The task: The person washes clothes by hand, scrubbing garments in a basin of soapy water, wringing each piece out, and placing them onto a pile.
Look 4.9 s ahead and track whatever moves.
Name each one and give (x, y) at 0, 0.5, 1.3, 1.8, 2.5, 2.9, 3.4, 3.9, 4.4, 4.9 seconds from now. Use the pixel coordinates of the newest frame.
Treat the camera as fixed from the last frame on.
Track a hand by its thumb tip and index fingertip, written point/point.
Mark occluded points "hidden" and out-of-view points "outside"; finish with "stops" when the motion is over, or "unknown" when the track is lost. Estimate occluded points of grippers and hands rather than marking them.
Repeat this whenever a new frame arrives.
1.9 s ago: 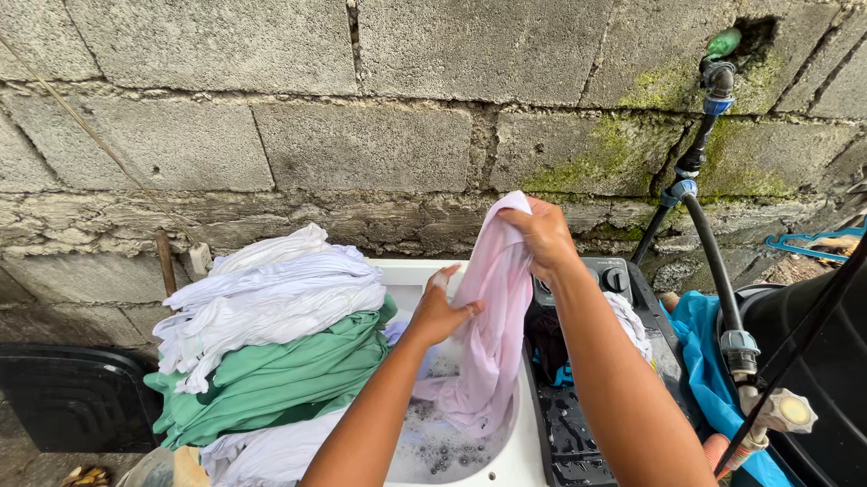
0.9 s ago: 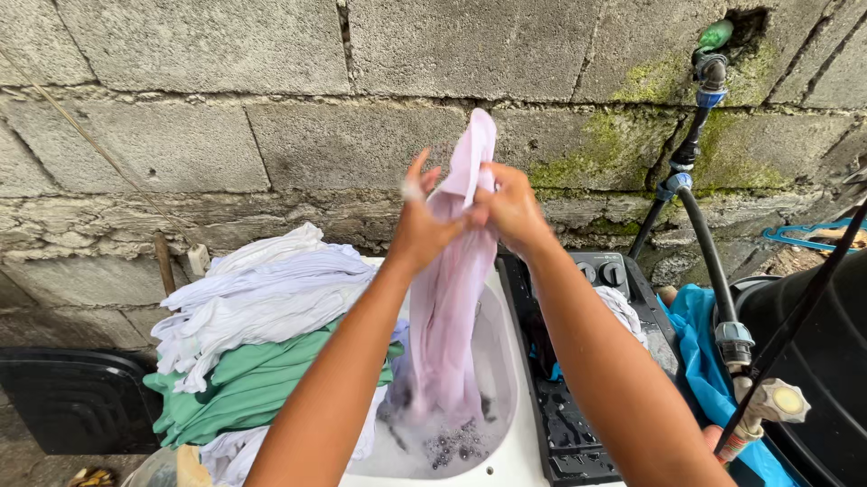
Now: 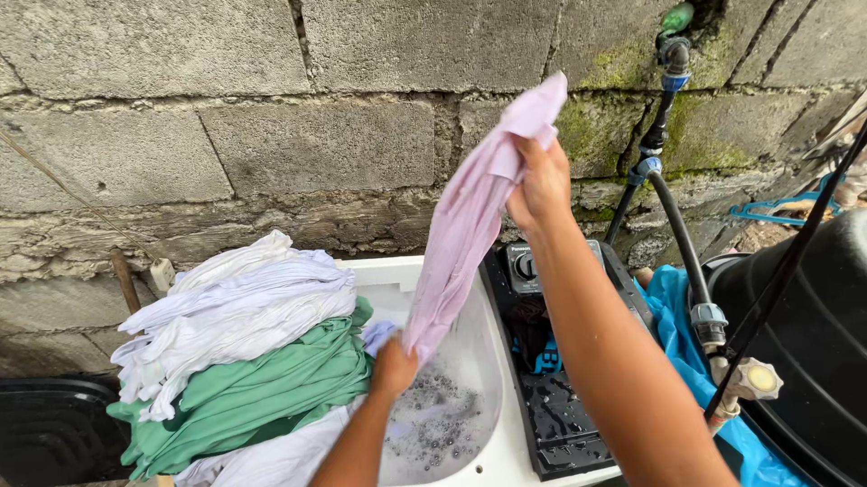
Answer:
pale pink shirt: (465, 223) (471, 242) (476, 210) (484, 236) (477, 237) (472, 219) (463, 218) (418, 267) (453, 294) (446, 325)
left hand: (414, 347)/(408, 339) (413, 432)/(411, 441) (415, 366)/(426, 364) (420, 358)/(450, 369) (409, 420)/(390, 416) (479, 347)/(414, 277) (409, 243)/(392, 220) (414, 205)/(402, 175) (415, 239)/(418, 241) (370, 308)/(397, 286)
right hand: (524, 133)/(523, 120) (510, 111)/(507, 99) (544, 56)/(509, 56) (568, 54)/(534, 50) (538, 90)/(523, 80) (523, 60)/(504, 55) (590, 143)/(600, 136) (457, 253)/(490, 203) (444, 252)/(465, 210) (473, 322)/(500, 280)

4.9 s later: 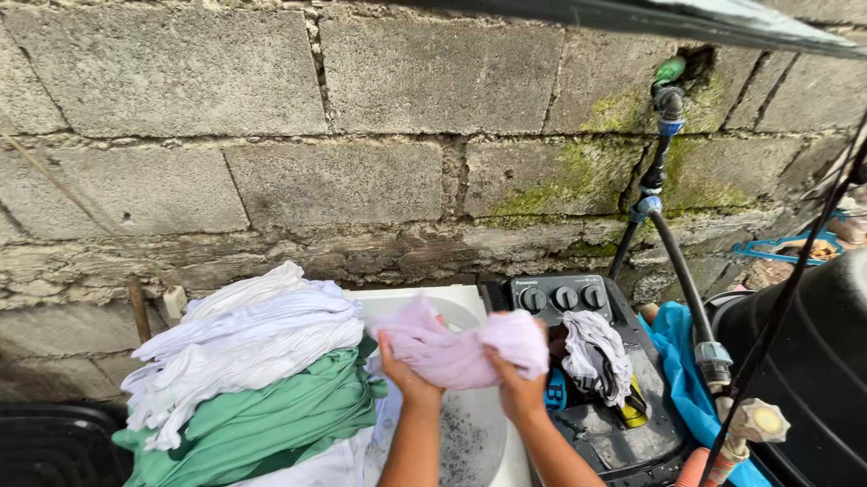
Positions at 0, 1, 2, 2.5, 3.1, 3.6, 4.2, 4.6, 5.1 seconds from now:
pale pink shirt: (454, 352) (456, 357) (459, 365) (428, 354) (453, 333) (465, 354) (416, 337) (439, 348) (457, 379)
left hand: (378, 332)/(406, 311) (457, 390)/(454, 373) (460, 385)/(458, 358) (401, 314)/(416, 319) (396, 312)/(412, 301) (459, 355)/(451, 338) (368, 302)/(355, 295) (383, 349)/(402, 338) (454, 417)/(457, 391)
right hand: (480, 351)/(508, 309) (423, 295)/(423, 268) (414, 328)/(385, 301) (432, 441)/(400, 440) (493, 313)/(497, 304) (422, 341)/(408, 345) (473, 325)/(452, 317) (461, 287)/(466, 286) (406, 335)/(408, 316)

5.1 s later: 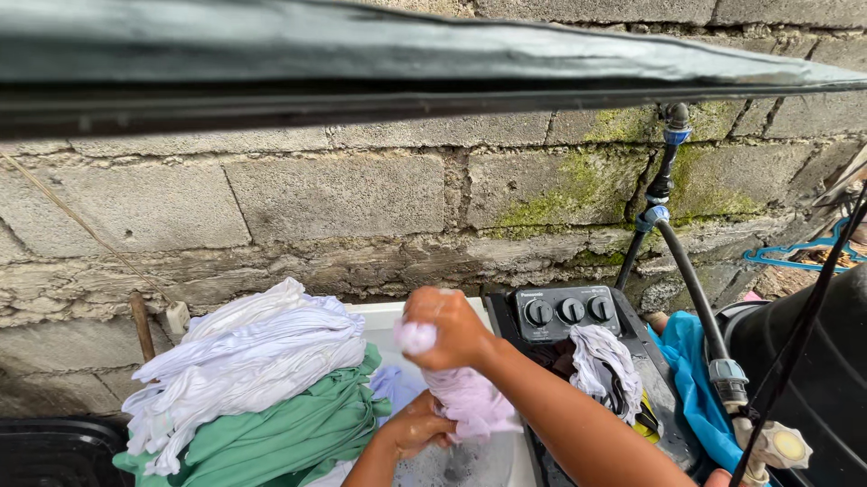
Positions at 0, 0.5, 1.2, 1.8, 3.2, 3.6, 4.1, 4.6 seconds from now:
pale pink shirt: (461, 390) (426, 352) (481, 369) hidden (472, 316) (378, 227) (251, 248) (276, 305)
left hand: (459, 428)/(462, 401) (392, 324)/(402, 317) (475, 384)/(474, 370) outside/(507, 470) (464, 352)/(448, 323) (428, 311)/(328, 279) (283, 298)/(218, 258) (239, 336)/(228, 276)
right hand: (408, 346)/(410, 327) (438, 400)/(441, 381) (435, 365)/(423, 371) (421, 369)/(419, 362) (444, 183)/(453, 202) (394, 74)/(394, 108) (258, 121)/(252, 118) (373, 249)/(374, 262)

